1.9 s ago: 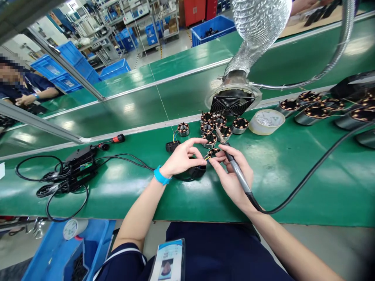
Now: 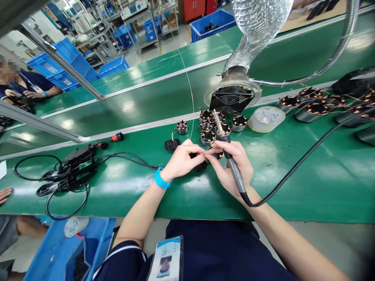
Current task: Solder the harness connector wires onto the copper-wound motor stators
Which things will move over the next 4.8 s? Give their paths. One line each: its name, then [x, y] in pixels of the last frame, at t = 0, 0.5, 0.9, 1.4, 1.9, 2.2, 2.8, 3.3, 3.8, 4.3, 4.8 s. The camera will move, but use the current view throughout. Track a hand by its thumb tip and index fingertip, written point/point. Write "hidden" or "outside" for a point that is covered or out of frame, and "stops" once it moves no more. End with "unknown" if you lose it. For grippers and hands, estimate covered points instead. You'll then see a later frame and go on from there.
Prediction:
grey soldering iron: [231, 158] [233, 156] [229, 158] [239, 160] [256, 164] [254, 163] [259, 162] [259, 163] [224, 159] [223, 161] [227, 158]
black harness connector: [199, 165] [197, 157] [193, 157] [193, 161] [193, 161] [193, 161] [192, 161] [193, 161] [193, 162] [193, 164] [192, 165]
thin solder wire: [192, 98] [172, 96] [166, 99] [165, 99] [166, 101] [166, 101] [166, 101] [167, 102] [168, 103] [167, 104] [163, 105]
left hand: [208, 155]/[211, 158] [208, 149]/[206, 155] [201, 146]/[200, 151] [199, 149]/[199, 154] [198, 149]/[198, 155] [198, 150]/[199, 154] [198, 149]/[199, 154] [199, 149]/[199, 154] [202, 152]/[201, 159] stops
right hand: [210, 156]/[216, 141] [214, 150]/[216, 137] [210, 158]/[219, 138] [219, 155]/[220, 141] [230, 151]/[220, 153] [228, 151]/[218, 153] [234, 150]/[224, 152] [234, 150]/[223, 151] [207, 151]/[203, 139] [207, 153]/[201, 143] [209, 154]/[207, 141]

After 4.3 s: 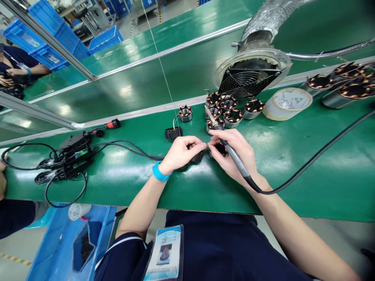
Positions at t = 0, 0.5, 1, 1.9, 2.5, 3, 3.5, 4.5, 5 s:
grey soldering iron: [233, 155] [237, 151] [236, 147] [276, 163] [285, 162] [239, 149] [227, 154] [234, 152] [278, 176]
right hand: [214, 144]/[208, 132] [216, 145]/[215, 130] [214, 142]/[216, 126] [244, 146]/[229, 149] [255, 144]/[239, 147] [218, 143]/[221, 127] [215, 146]/[209, 133] [218, 147]/[218, 133] [246, 155]/[234, 153]

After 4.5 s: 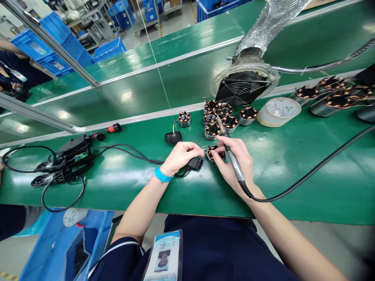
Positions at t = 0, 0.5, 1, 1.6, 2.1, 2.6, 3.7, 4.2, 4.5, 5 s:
grey soldering iron: [231, 156] [273, 179] [269, 180] [277, 177] [244, 167] [230, 159] [244, 160] stops
copper-wound stator: [215, 154] [216, 154] [216, 154] [216, 154] [216, 154] [219, 155] [228, 157] stops
thin solder wire: [163, 87] [164, 89] [165, 90] [163, 90] [164, 90] [170, 79] [169, 83] [171, 80] [168, 81] [167, 83]
left hand: [206, 151]/[204, 157] [207, 150]/[205, 157] [207, 150]/[205, 157] [207, 150]/[204, 157] [207, 150]/[205, 157] [205, 154]/[201, 161] [227, 153]/[211, 160] [231, 158]/[213, 163] [227, 161]/[210, 161] [222, 163]/[205, 163]
right hand: [216, 151]/[216, 137] [242, 159]/[232, 157] [239, 160]/[227, 163] [250, 156]/[235, 155] [226, 154]/[224, 144] [215, 160]/[216, 142] [222, 162]/[229, 142] stops

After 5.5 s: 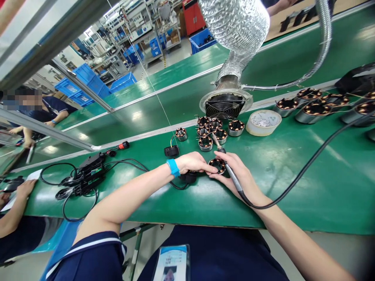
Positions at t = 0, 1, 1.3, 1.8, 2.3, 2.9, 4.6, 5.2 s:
grey soldering iron: [230, 170] [229, 169] [224, 172] [216, 173] [219, 159] [266, 165] hidden [244, 150]
copper-wound stator: [217, 166] [215, 167] [213, 168] [203, 166] [192, 153] [190, 145] [166, 114] [166, 114]
copper-wound stator: [181, 133] [181, 133] [181, 133] [181, 133] [181, 133] [181, 133] [161, 109] [161, 109]
black harness connector: [188, 176] [184, 173] [185, 174] [184, 175] [176, 160] [179, 160] [166, 117] [166, 117]
black cable harness bundle: [86, 176] [86, 176] [86, 176] [86, 176] [86, 176] [86, 176] hidden [122, 114]
thin solder wire: [162, 108] [160, 113] [161, 114] [155, 107] [155, 117] [163, 118] hidden hidden
left hand: [224, 172]/[207, 175] [204, 168]/[200, 172] [202, 171]/[200, 173] [202, 169]/[202, 172] [183, 149]/[184, 155] [195, 148]/[190, 139] unknown
right hand: [210, 173]/[215, 153] [211, 173]/[214, 153] [209, 170]/[208, 154] [206, 167]/[199, 156] [207, 155]/[205, 144] [248, 154]/[248, 145] unknown

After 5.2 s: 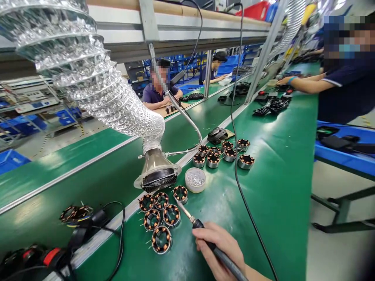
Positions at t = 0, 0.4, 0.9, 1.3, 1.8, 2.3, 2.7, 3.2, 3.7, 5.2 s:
grey soldering iron: [214, 248] [219, 244] [218, 261] [227, 273] [238, 268] [309, 200] [257, 170] outside outside outside
copper-wound stator: [246, 162] [246, 162] [246, 162] [246, 162] [246, 162] [246, 162] [245, 163] outside outside outside
right hand: [203, 241]/[194, 236] [204, 234]/[197, 227] [201, 250]/[193, 243] [206, 254]/[197, 248] [212, 253]/[203, 243] [278, 188]/[276, 176] [249, 169]/[243, 159] outside outside outside

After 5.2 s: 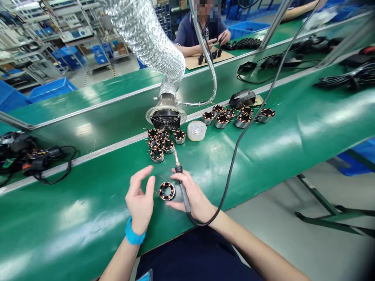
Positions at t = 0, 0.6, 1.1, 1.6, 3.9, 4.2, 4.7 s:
grey soldering iron: [182, 186] [220, 131] [201, 202] [192, 199] [176, 196] stops
copper-wound stator: [167, 191] [153, 178] stops
copper-wound stator: [221, 121] [219, 125] [182, 193] [175, 200] [163, 199] stops
left hand: [153, 181]/[152, 175] [160, 187]/[158, 181] [175, 192]/[177, 188] [176, 188]/[178, 186] outside [141, 196]/[147, 196] [143, 194]/[148, 194]
right hand: [170, 199]/[172, 176] [212, 131]/[213, 120] [188, 202]/[186, 195] [175, 208]/[180, 191] [163, 207]/[164, 191] [164, 206]/[165, 191] [165, 205]/[165, 191]

